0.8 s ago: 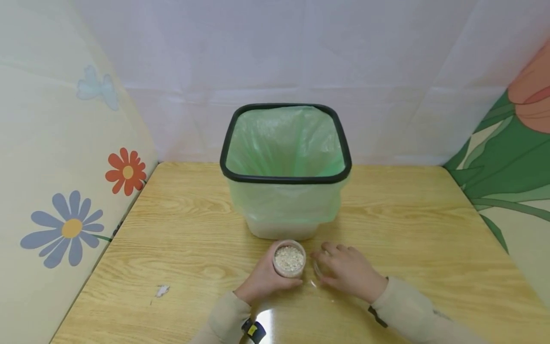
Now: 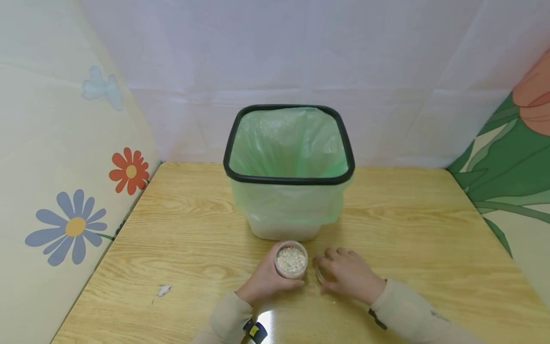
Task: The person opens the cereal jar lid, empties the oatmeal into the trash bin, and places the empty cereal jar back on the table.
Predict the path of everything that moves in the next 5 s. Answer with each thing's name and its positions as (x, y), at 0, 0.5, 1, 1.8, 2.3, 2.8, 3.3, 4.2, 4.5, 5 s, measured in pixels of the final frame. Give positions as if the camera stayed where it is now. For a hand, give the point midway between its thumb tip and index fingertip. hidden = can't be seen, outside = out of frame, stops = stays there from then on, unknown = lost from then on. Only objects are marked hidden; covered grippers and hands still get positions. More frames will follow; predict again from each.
clear plastic jar of oatmeal: (290, 262) (291, 261) (291, 262) (281, 263) (270, 265) (258, 264) (254, 257) (238, 241) (233, 234) (226, 221)
left hand: (311, 264) (311, 264) (311, 264) (302, 264) (293, 267) (281, 265) (277, 257) (262, 238) (256, 231) (248, 220)
right hand: (329, 276) (330, 279) (331, 280) (339, 258) (350, 238) (361, 216) (366, 208) (368, 168) (363, 161) (353, 144)

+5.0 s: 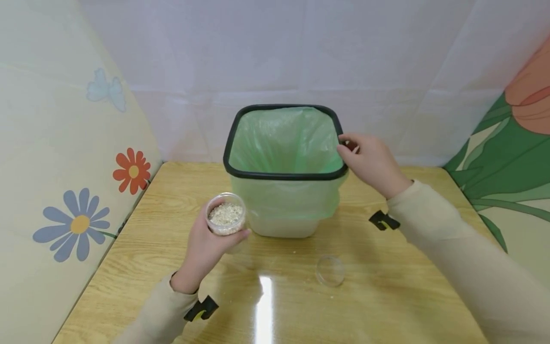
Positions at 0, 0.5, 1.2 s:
clear plastic jar of oatmeal: (226, 217) (217, 207) (195, 160)
left hand: (247, 215) (234, 205) (212, 160)
right hand: (348, 142) (349, 128) (351, 129)

